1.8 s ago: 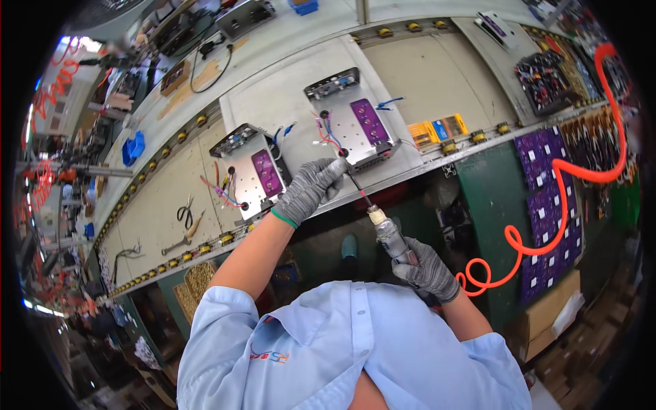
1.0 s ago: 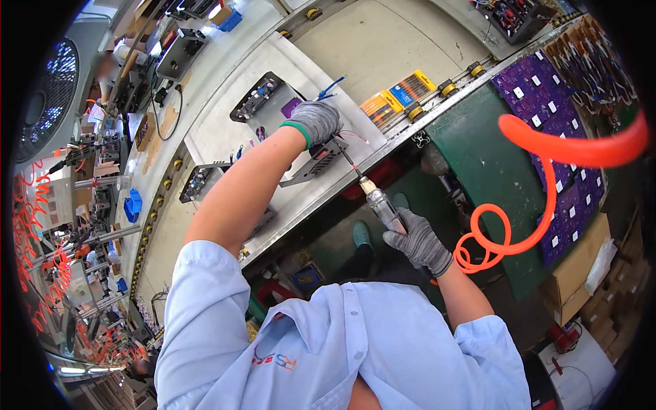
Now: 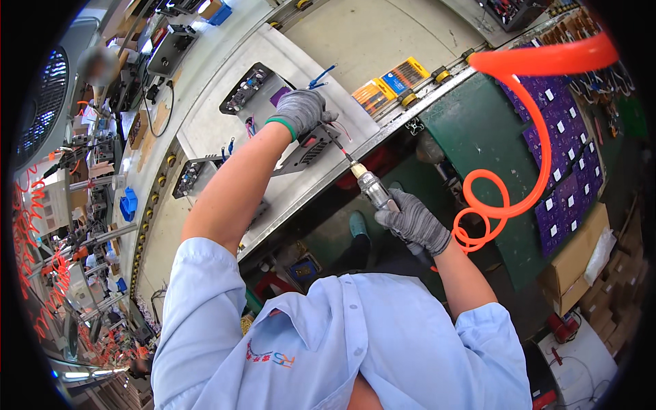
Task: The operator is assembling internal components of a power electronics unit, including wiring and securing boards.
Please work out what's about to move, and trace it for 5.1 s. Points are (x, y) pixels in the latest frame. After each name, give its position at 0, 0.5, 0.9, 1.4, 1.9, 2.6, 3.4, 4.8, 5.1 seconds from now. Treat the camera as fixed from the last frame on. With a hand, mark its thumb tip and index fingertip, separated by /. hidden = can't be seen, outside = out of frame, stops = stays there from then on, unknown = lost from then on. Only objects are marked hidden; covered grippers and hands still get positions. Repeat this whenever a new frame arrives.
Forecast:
pneumatic screwdriver with orange coiled hose: (376, 193) (380, 192) (382, 189) (392, 187) (408, 201) (399, 199) (396, 198) (377, 191) (386, 196)
metal chassis with purple circuit board: (272, 113) (273, 114) (276, 112) (272, 110) (296, 128) (294, 125) (288, 123) (283, 118) (283, 118)
left hand: (334, 117)/(312, 117) (330, 111)/(315, 114) (333, 112)/(318, 113) (322, 115)/(320, 111) (330, 137)/(328, 118) (329, 137)/(324, 119) (323, 133)/(321, 118) (309, 190)/(315, 201) (281, 189)/(290, 182)
right hand: (377, 217)/(380, 209) (382, 218)/(385, 191) (380, 217)/(386, 191) (398, 212)/(398, 188) (402, 219)/(409, 195) (392, 215)/(399, 192) (391, 214)/(397, 192) (380, 211)/(377, 200) (388, 222)/(385, 204)

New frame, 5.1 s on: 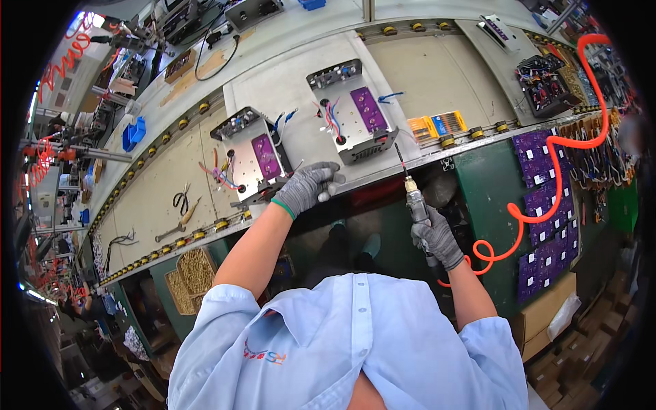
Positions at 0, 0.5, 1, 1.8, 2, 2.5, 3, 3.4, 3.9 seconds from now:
pneumatic screwdriver with orange coiled hose: (418, 206) (382, 236) (383, 242) (387, 244) (385, 242) (381, 237) (380, 233) (382, 233) (373, 229)
left hand: (329, 170)/(336, 168) (323, 172)/(334, 167) (319, 169)/(328, 180) (327, 172)/(337, 179) (331, 170)/(340, 179) (329, 162)/(338, 172) (332, 158)/(338, 168) (336, 160)/(342, 169) (337, 164)/(345, 175)
right hand: (415, 228)/(413, 214) (384, 260)/(386, 234) (385, 267)/(388, 240) (389, 267)/(391, 240) (387, 265)/(389, 238) (383, 261)/(385, 235) (381, 258)/(383, 234) (383, 255)/(387, 232) (374, 251)/(372, 238)

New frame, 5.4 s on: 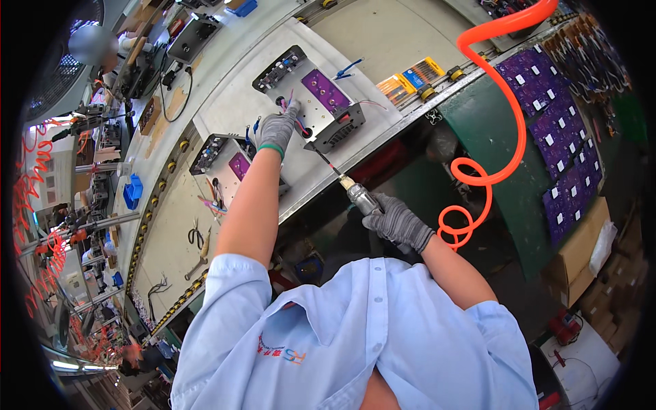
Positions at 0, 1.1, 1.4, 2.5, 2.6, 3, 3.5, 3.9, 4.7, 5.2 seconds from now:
pneumatic screwdriver with orange coiled hose: (364, 201) (363, 233) (339, 250) (277, 287) (274, 289) (271, 276) (278, 275) (297, 268) (312, 268) (314, 253)
left hand: (295, 106)/(280, 125) (284, 213)/(292, 202) (263, 229)/(276, 228) (223, 239)/(240, 238) (221, 238)/(237, 236) (219, 232)/(232, 233) (217, 234)/(233, 237) (219, 214)/(243, 221) (249, 201)/(260, 213) (247, 178)/(247, 173)
right hand: (366, 223)/(369, 211) (371, 258)/(367, 231) (346, 275)/(345, 246) (279, 307)/(286, 290) (277, 307)/(282, 292) (273, 298)/(278, 280) (282, 295)/(290, 283) (297, 292)/(301, 266) (311, 292)/(314, 265) (314, 274)/(313, 260)

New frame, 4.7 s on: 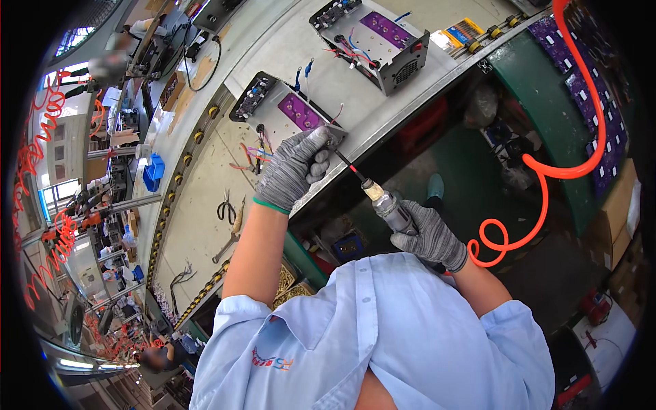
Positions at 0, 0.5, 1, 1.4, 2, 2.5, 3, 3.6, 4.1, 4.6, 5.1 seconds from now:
pneumatic screwdriver with orange coiled hose: (393, 212) (389, 198) (377, 193) (376, 190) (376, 185) (383, 168) (385, 188) (370, 214) (354, 221) (359, 219) (353, 223)
left hand: (320, 127)/(330, 146) (312, 108)/(307, 109) (334, 118)/(321, 117) (330, 116)/(317, 116) (327, 113)/(314, 114) (321, 90)/(310, 96) (309, 206)/(311, 198) (291, 197)/(299, 191) (284, 192)/(294, 196) (286, 184)/(295, 193) (288, 178)/(302, 181)
right hand: (393, 240)/(393, 210) (392, 221)/(386, 208) (378, 215)/(381, 202) (377, 212)/(377, 202) (376, 208)/(376, 199) (382, 190)/(383, 178) (387, 201)/(388, 194) (380, 233)/(379, 215) (366, 242)/(361, 214) (371, 239)/(366, 209) (364, 247)/(358, 229)

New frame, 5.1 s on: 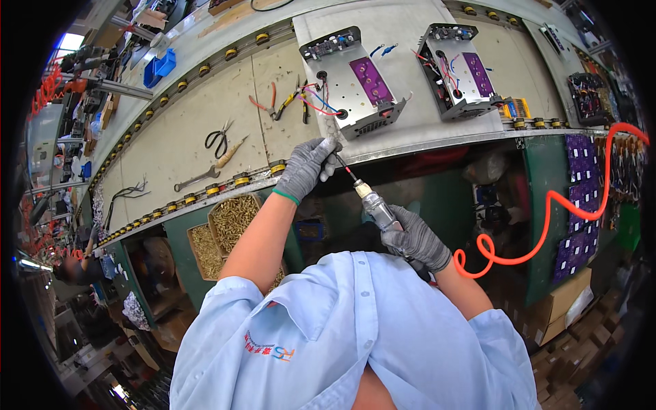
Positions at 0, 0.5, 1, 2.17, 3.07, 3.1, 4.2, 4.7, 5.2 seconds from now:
pneumatic screwdriver with orange coiled hose: (379, 212) (385, 211) (387, 210) (377, 203) (393, 197) (396, 195) (426, 140) (426, 139) (367, 101)
left hand: (333, 139)/(338, 149) (335, 139)/(342, 151) (331, 142)/(341, 151) (348, 116)/(340, 134) (372, 199)/(378, 179) (374, 194)/(379, 178) (418, 175)/(400, 159) (419, 172)/(399, 157) (381, 156)/(354, 119)
right hand: (385, 239)/(376, 220) (387, 234)/(386, 204) (391, 235)/(395, 206) (372, 227)/(377, 207) (393, 218)/(397, 194) (395, 216)/(399, 192) (492, 273)/(493, 272) (525, 239)/(525, 238) (347, 147)/(311, 108)

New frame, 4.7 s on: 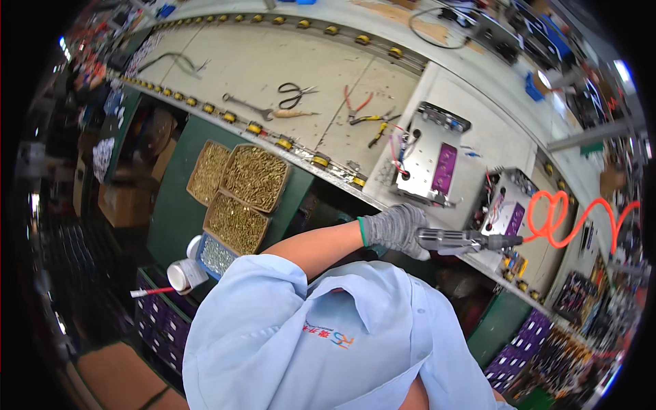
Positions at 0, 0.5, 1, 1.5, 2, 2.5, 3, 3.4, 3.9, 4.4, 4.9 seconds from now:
pneumatic screwdriver with orange coiled hose: (446, 241) (450, 208) (456, 177) (476, 193) (473, 198) (493, 207) (515, 204) (539, 220) (529, 193) (515, 169) (486, 141)
left hand: (423, 258)/(418, 235) (423, 242)/(426, 201) (197, 163)/(217, 163) (207, 238)/(209, 239) (221, 257)/(222, 256) (207, 252)/(212, 252) (375, 187)/(385, 185) (421, 197)/(425, 208) (411, 165)/(415, 187) (418, 163)/(421, 188) (411, 193)/(388, 196)
right hand: (447, 353)/(448, 352) (419, 229)/(415, 178) (435, 192)/(440, 169) (463, 202)/(461, 162) (465, 199)/(462, 177) (491, 208)/(489, 179) (548, 196)/(543, 167) (561, 218)/(566, 196) (551, 191)/(556, 167) (525, 179)/(533, 147) (465, 133)/(470, 121)

